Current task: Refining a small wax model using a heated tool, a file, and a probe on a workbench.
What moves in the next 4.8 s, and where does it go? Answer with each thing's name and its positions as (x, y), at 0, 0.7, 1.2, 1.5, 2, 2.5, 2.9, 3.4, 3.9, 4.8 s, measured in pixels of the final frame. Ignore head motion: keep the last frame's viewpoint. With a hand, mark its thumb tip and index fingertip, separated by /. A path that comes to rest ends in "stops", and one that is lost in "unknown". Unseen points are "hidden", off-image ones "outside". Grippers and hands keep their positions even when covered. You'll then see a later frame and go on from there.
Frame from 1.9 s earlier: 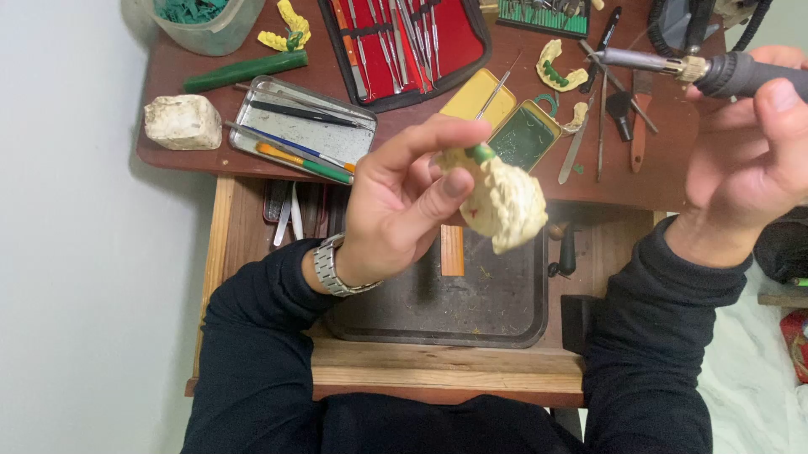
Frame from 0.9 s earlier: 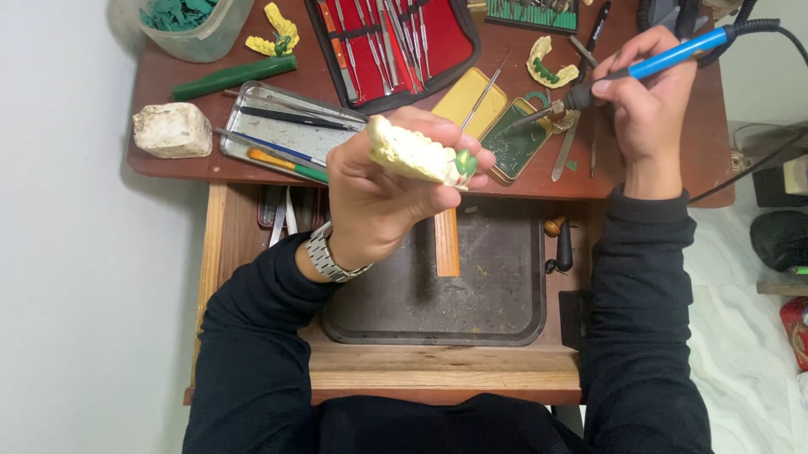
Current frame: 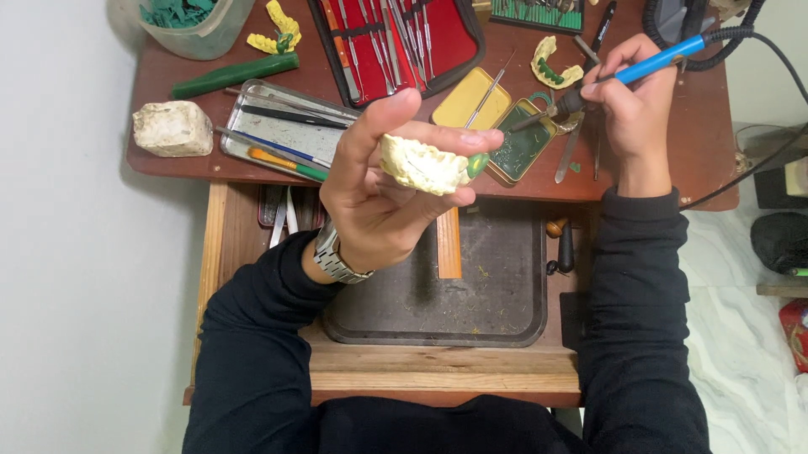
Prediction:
pale yellow dental cast with green wax teeth: (427, 165) (434, 172) (445, 245) (442, 244) (433, 251) (448, 203) (437, 226) (441, 253) (449, 262) (452, 262)
soldering iron with blue and gray handle: (578, 98) (631, 81) (714, 227) (701, 244) (678, 261) (695, 266) (689, 270) (682, 278) (684, 282) (678, 276)
left hand: (465, 198)/(407, 101) (470, 211)/(401, 128) (469, 252)/(408, 207) (481, 262)/(455, 212) (477, 249)/(406, 223) (479, 252)/(420, 138) (478, 268)/(418, 159) (484, 256)/(430, 209) (493, 256)/(421, 230) (491, 255)/(432, 229)
right hand: (597, 90)/(611, 72) (654, 74)/(681, 53) (762, 256)/(773, 199) (742, 279)/(760, 224) (710, 297)/(743, 244) (736, 303)/(755, 250) (731, 314)/(754, 257) (723, 319)/(743, 267) (730, 328)/(750, 272) (725, 322)/(743, 267)

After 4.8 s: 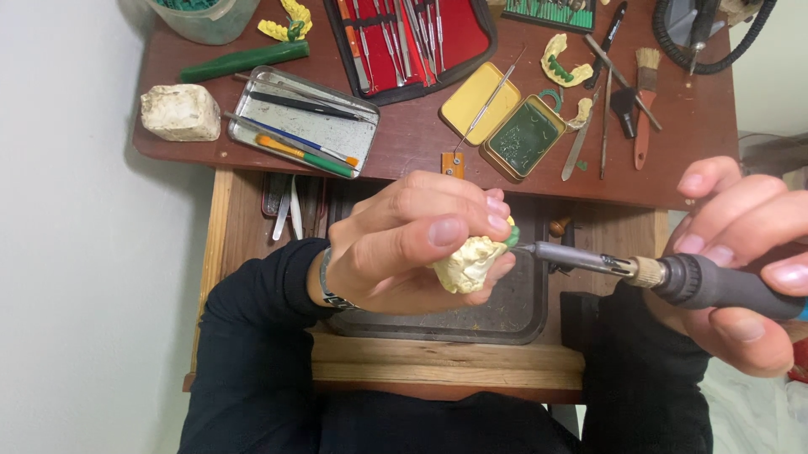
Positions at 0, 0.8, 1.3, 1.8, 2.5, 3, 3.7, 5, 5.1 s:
soldering iron with blue and gray handle: (701, 281) (697, 281) (700, 283) (694, 281) (700, 283) (696, 281) (702, 283) (719, 286) (740, 285)
left hand: (508, 254)/(456, 228) (506, 254)/(454, 229) (508, 254)/(456, 229) (506, 256)/(456, 227) (505, 256)/(457, 227) (508, 256)/(459, 232) (506, 256)/(457, 232) (507, 259)/(450, 229) (499, 267)/(485, 221)
right hand: (747, 329)/(773, 274) (739, 327)/(769, 276) (743, 328)/(773, 276) (738, 326)/(769, 274) (745, 329)/(772, 276) (739, 327)/(775, 276) (743, 329)/(774, 278) (764, 332)/(789, 280) (780, 329)/(803, 277)

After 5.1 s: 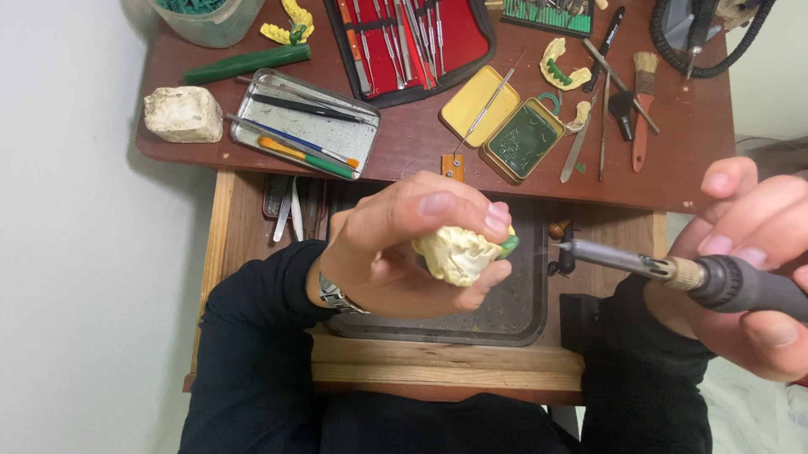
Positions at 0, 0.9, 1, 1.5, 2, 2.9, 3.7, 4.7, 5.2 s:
pale yellow dental cast with green wax teeth: (461, 253) (468, 206) (468, 206) (468, 202) (471, 198) (464, 140) (456, 146) (470, 185) (467, 201)
soldering iron with blue and gray handle: (737, 285) (768, 274) (769, 274) (774, 266) (784, 223) (599, 98) (593, 98) (729, 241) (703, 259)
left hand: (498, 267)/(484, 221) (479, 277)/(475, 121) (474, 273)/(476, 122) (468, 256)/(482, 117) (463, 240)/(494, 115) (476, 193)/(452, 64) (470, 204)/(440, 80) (488, 248)/(458, 124) (495, 252)/(446, 145)
right hand: (777, 329)/(800, 277) (781, 315)/(759, 285) (781, 292)/(752, 276) (788, 288)/(755, 273) (805, 267)/(788, 217) (625, 89)/(632, 75) (612, 87)/(620, 78) (780, 279)/(790, 223) (750, 307)/(772, 245)

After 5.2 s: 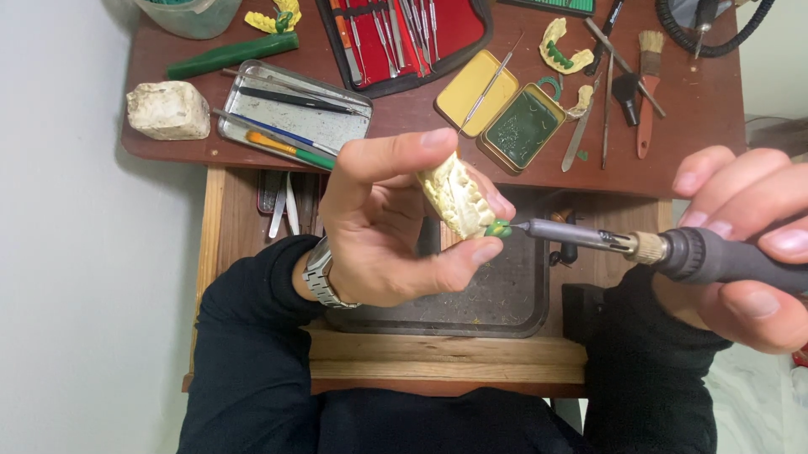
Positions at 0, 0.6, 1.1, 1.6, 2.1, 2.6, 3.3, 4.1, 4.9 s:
pale yellow dental cast with green wax teeth: (460, 199) (458, 205) (459, 208) (458, 208) (459, 208) (459, 210) (458, 210) (467, 244) (473, 255)
soldering iron with blue and gray handle: (703, 256) (697, 259) (693, 258) (687, 259) (692, 258) (692, 258) (696, 259) (710, 278) (697, 279)
left hand: (490, 251)/(436, 142) (492, 258)/(434, 152) (492, 258)/(438, 156) (491, 256)/(437, 156) (491, 254)/(437, 158) (490, 258)/(437, 159) (491, 259)/(438, 159) (503, 253)/(455, 229) (507, 251)/(458, 256)
right hand: (751, 305)/(775, 241) (746, 307)/(767, 247) (739, 304)/(765, 247) (735, 304)/(764, 249) (741, 303)/(762, 247) (745, 304)/(766, 247) (743, 305)/(765, 249) (757, 324)/(779, 268) (742, 331)/(770, 272)

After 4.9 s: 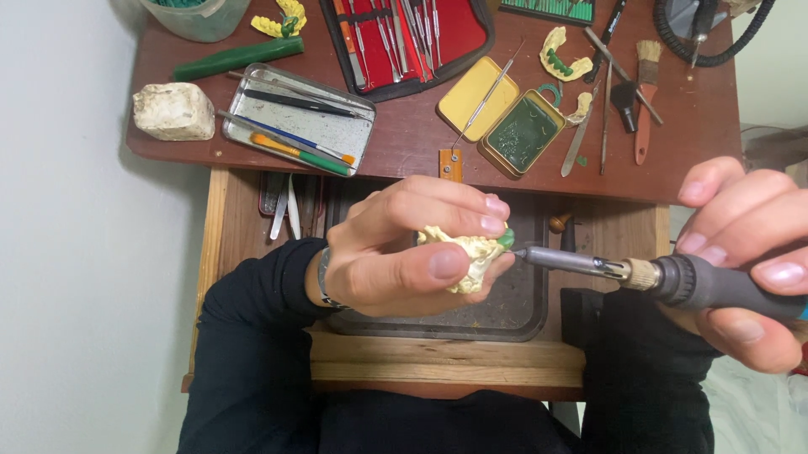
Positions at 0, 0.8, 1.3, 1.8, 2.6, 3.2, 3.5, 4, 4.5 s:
pale yellow dental cast with green wax teeth: (475, 256) (476, 256) (476, 257) (477, 258) (476, 259) (471, 261) (464, 220) (470, 210) (472, 207)
soldering iron with blue and gray handle: (697, 281) (697, 280) (696, 279) (698, 279) (701, 283) (725, 282) (785, 265) (796, 246) (795, 239)
left hand: (508, 253)/(461, 258) (508, 253)/(461, 263) (511, 254)/(462, 260) (510, 253)/(461, 263) (508, 256)/(461, 263) (506, 258)/(453, 255) (494, 289)/(444, 153) (465, 288)/(465, 123) (464, 279)/(473, 113)
right hand: (742, 333)/(770, 274) (743, 331)/(771, 272) (744, 330)/(769, 270) (745, 329)/(768, 274) (745, 331)/(770, 278) (763, 332)/(787, 274) outside/(776, 263) outside (777, 215)/(759, 233)

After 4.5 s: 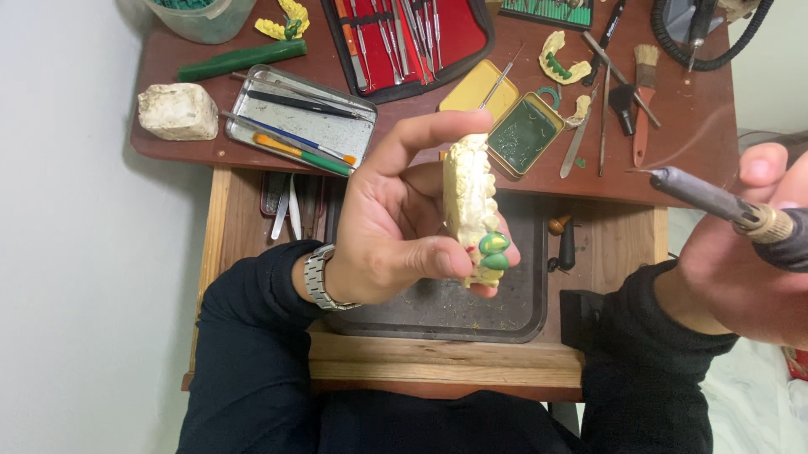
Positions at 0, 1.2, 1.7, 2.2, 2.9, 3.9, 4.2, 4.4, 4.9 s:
pale yellow dental cast with green wax teeth: (472, 208) (463, 184) (460, 189) (460, 189) (461, 188) (478, 187) (478, 206) (477, 210) (472, 214)
soldering iron with blue and gray handle: (794, 240) (600, 102) (591, 105) (590, 102) (594, 102) (752, 154) (733, 224) (720, 233) (617, 95)
left hand: (465, 278)/(473, 116) (480, 251)/(446, 118) (485, 256)/(439, 129) (486, 258)/(439, 127) (488, 254)/(437, 127) (504, 242)/(457, 147) (512, 244)/(448, 173) (510, 249)/(444, 179) (500, 247)/(436, 184)
right hand: (775, 216)/(759, 235) (621, 93)/(625, 79) (610, 93)/(613, 83) (608, 89)/(611, 80) (614, 87)/(614, 79) (804, 168)/(798, 131) (785, 247)/(784, 197) (778, 259)/(778, 208) (651, 81)/(650, 74)

